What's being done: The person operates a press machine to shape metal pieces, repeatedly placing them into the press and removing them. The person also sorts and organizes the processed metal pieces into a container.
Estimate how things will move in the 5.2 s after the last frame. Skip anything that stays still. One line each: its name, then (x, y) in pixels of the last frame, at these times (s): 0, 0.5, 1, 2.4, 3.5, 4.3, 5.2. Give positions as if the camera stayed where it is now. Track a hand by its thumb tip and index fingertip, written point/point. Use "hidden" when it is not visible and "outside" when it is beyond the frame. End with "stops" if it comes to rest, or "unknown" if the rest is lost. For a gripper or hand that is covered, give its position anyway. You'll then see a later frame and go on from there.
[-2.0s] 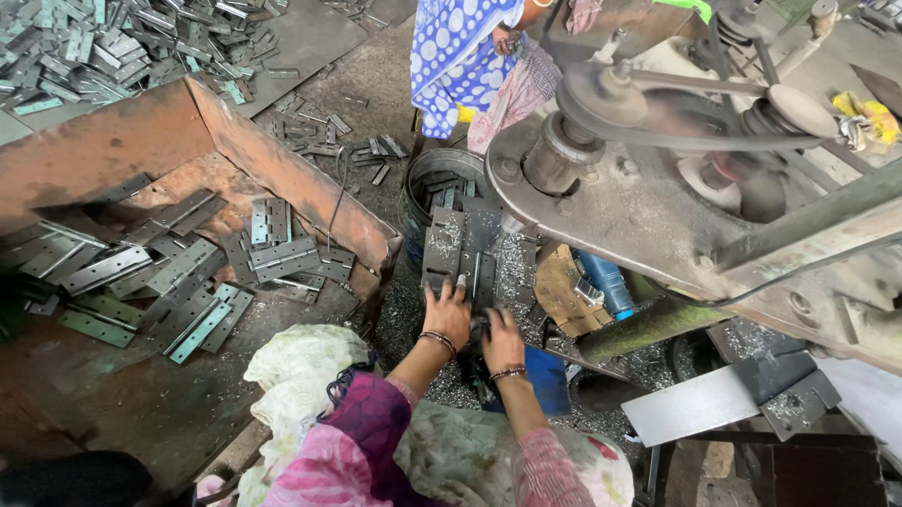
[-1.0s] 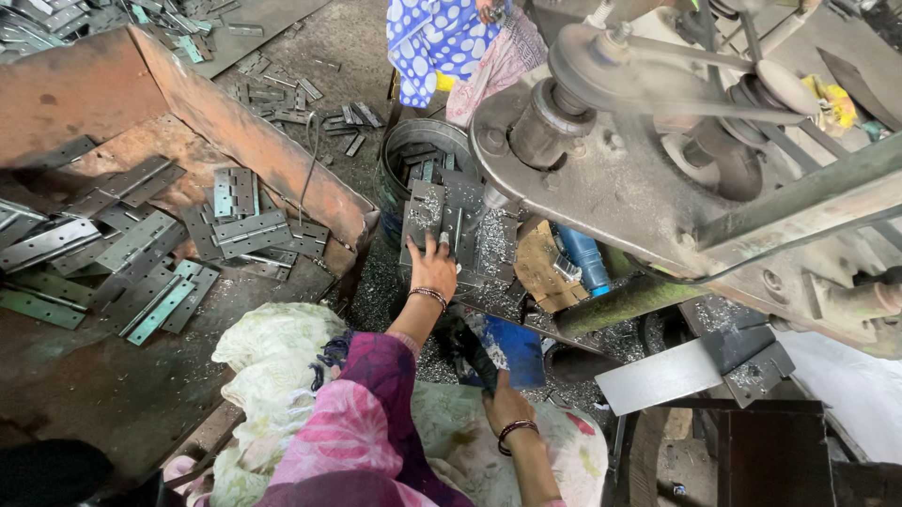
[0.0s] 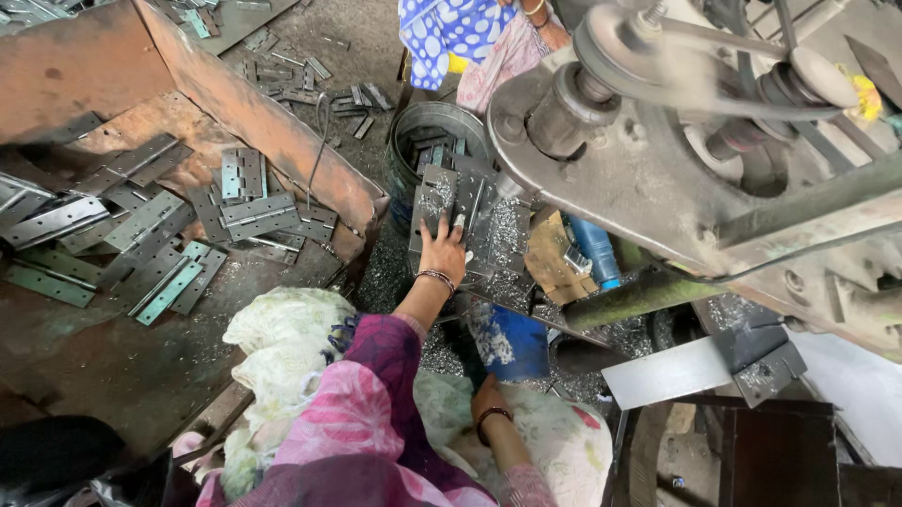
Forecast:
steel hinge: hidden hidden hidden (326, 207) (476, 236) (478, 225) (477, 225)
black machine lever handle: (469, 361) (472, 363) (498, 362) (480, 357) (473, 368) (483, 360) (486, 357)
left hand: (461, 257)/(456, 251) (462, 234)/(458, 225) (419, 227)/(414, 210) (315, 222)/(306, 217) (467, 285)/(462, 283) (472, 260)/(459, 252) (463, 267)/(454, 265)
right hand: (482, 399)/(489, 388) (482, 392)/(494, 380) (500, 397)/(517, 381) (489, 394)/(505, 382) (487, 394)/(495, 392) (490, 398)/(504, 382) (496, 392)/(506, 383)

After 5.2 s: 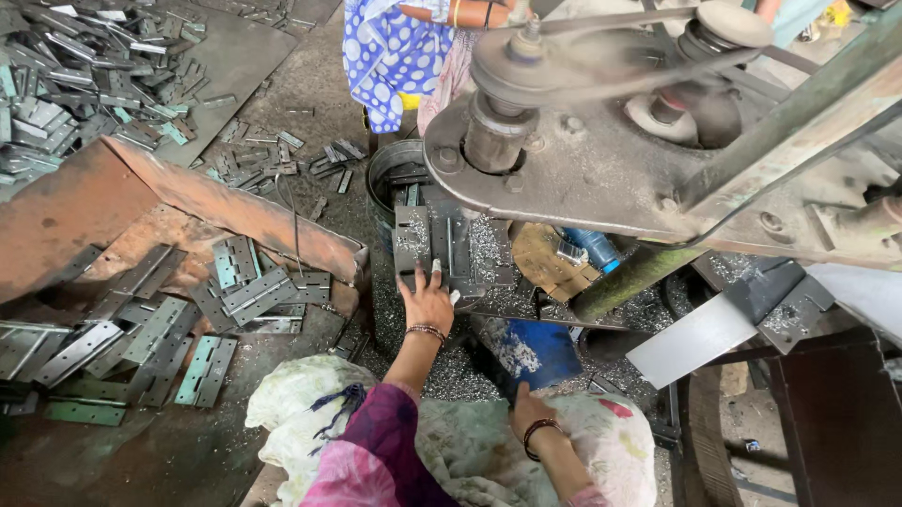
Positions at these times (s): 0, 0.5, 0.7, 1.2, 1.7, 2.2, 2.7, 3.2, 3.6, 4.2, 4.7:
steel hinge: (450, 251) (449, 243) (451, 240) (448, 242) (449, 228) (440, 245) (444, 281) (476, 277) (447, 280) (464, 284) (459, 285)
left hand: (447, 295)/(439, 294) (444, 287)/(438, 283) (444, 284)/(438, 281) (440, 282)/(435, 279) (439, 261)/(433, 257) (437, 292)/(431, 285) (438, 320)/(438, 306) (435, 277)/(438, 266) (437, 311)/(434, 301) (452, 326)/(450, 317) (452, 329)/(448, 317)
right hand: (516, 406)/(525, 395) (515, 416)/(521, 402) (518, 408)/(525, 394) (510, 412)/(519, 398) (506, 412)/(515, 400) (510, 411)/(521, 395) (499, 410)/(516, 391) (496, 296)/(501, 284) (467, 314)/(469, 289) (467, 335)/(474, 307) (468, 338)/(468, 313)

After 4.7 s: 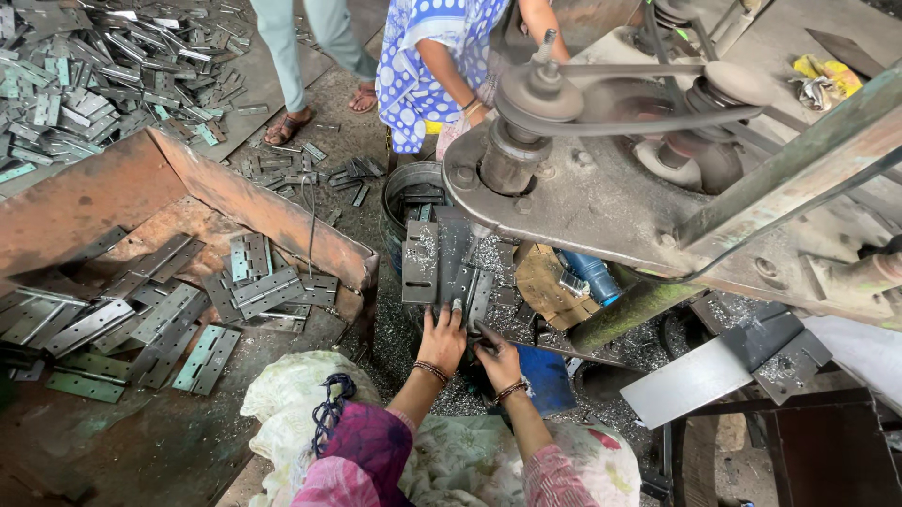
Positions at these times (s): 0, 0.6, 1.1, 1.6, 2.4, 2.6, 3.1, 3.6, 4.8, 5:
steel hinge: (471, 296) (459, 289) (456, 280) (459, 276) (453, 249) (457, 250) (458, 240) hidden hidden hidden
left hand: (461, 337)/(458, 326) (463, 338)/(453, 329) (450, 321)/(445, 317) (452, 313)/(446, 310) (450, 284)/(447, 279) (452, 288)/(447, 281) (449, 283)/(443, 275) (441, 287)/(435, 272) outside outside
right hand: (475, 348)/(477, 323) (477, 346)/(475, 321) (504, 428)/(517, 412) (507, 428)/(517, 414) (502, 425)/(512, 423) (498, 425)/(506, 419) (497, 434)/(510, 415) (508, 422)/(522, 392) (405, 308)/(393, 270) (387, 286)/(376, 250)

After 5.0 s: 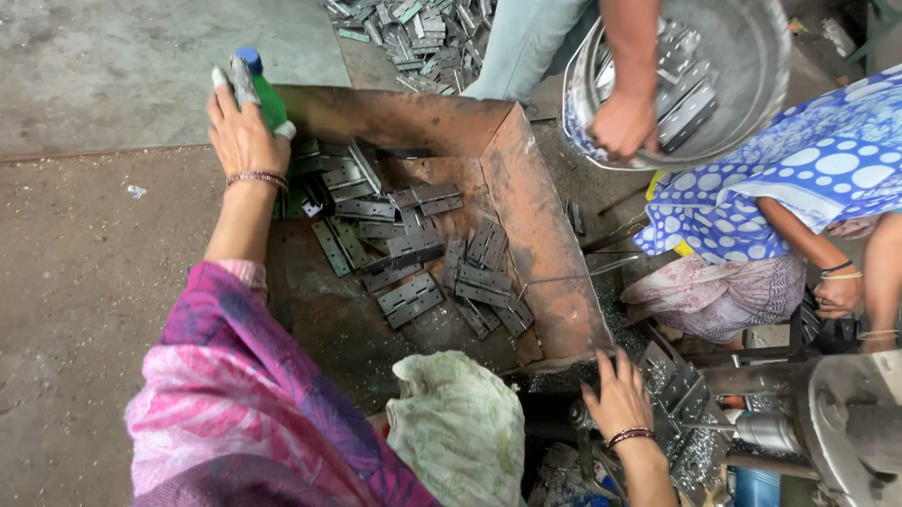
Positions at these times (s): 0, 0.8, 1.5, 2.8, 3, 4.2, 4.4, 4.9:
green plastic bottle with blue cap: (264, 101) (303, 217) (346, 308) (343, 307) (341, 300) (335, 301) stops
metal wire hook tool: (571, 275) (571, 275) (616, 224) (391, 217) (441, 262) (435, 242) (483, 303) (471, 231)
left hand: (288, 133)/(244, 81) (293, 187)/(287, 167) (406, 315)/(408, 297) (405, 332)/(413, 312) (397, 314)/(404, 293) (387, 316)/(403, 285) (388, 308)/(396, 286) (391, 314)/(397, 296)
right hand: (585, 388)/(603, 349) (628, 295)/(626, 266) (673, 270)/(679, 259) (437, 271)/(430, 246) (487, 325)/(480, 298) (486, 299)/(474, 274) (534, 366)/(521, 335) (500, 292)/(502, 264)

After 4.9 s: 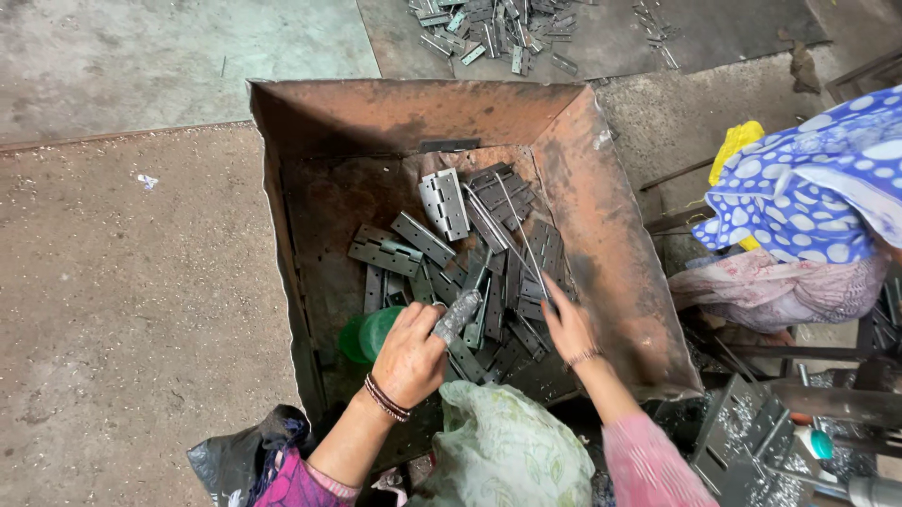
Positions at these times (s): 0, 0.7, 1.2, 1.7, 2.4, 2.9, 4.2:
metal wire hook tool: (514, 239) (446, 185) (545, 206) (502, 190) (530, 228) (451, 214) (522, 193)
left hand: (438, 351)/(446, 334) (433, 356)/(453, 326) (431, 366)/(441, 353) (439, 367)/(455, 344) (421, 339)/(422, 313) (379, 320)/(381, 285) (386, 315)/(394, 280)
right hand: (544, 305)/(546, 274) (496, 237)/(477, 201) (559, 266)/(567, 238) (494, 241)/(508, 214) (535, 286)/(546, 275) (490, 289)/(484, 250) (532, 241)/(535, 220)

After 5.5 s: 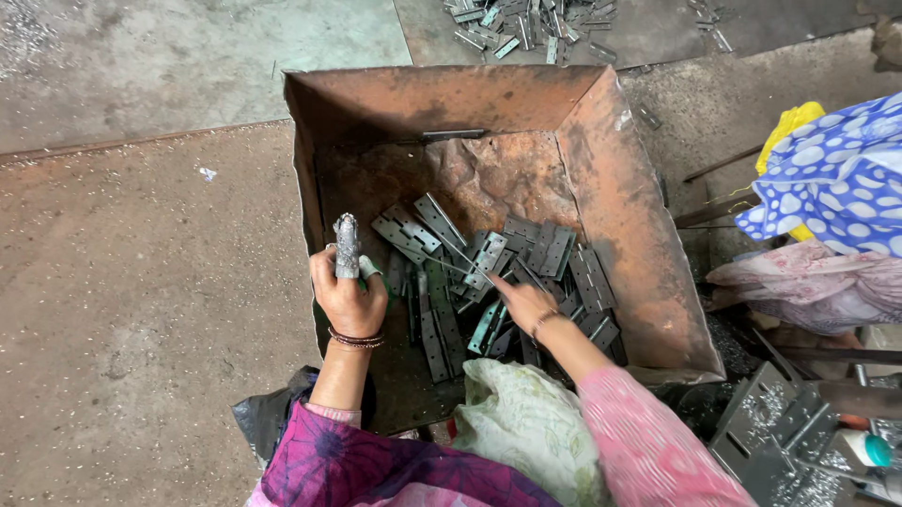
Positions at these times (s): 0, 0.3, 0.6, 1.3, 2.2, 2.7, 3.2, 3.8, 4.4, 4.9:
green plastic bottle with blue cap: (369, 289) hidden hidden hidden (381, 290) hidden hidden hidden (356, 327) (356, 327)
metal wire hook tool: (458, 261) (525, 327) (530, 313) (481, 317) (520, 292) (468, 316) (497, 320) (656, 255) (671, 268) (656, 257)
left hand: (361, 261)/(352, 245) (363, 259)/(354, 241) (366, 260)/(356, 240) (363, 260)/(352, 238) (370, 280)/(362, 265) (363, 313)/(357, 295) (372, 308)/(364, 288) (382, 318)/(378, 302) (460, 341)/(466, 324) (501, 182)/(484, 165)
right hand: (511, 301)/(489, 274) (563, 381)/(555, 344) (566, 369)/(556, 336) (536, 363)/(520, 332) (555, 347)/(555, 317) (539, 347)/(517, 328) (551, 361)/(541, 337) (656, 320)/(669, 301) (680, 288)/(705, 273) (640, 325)/(685, 288)

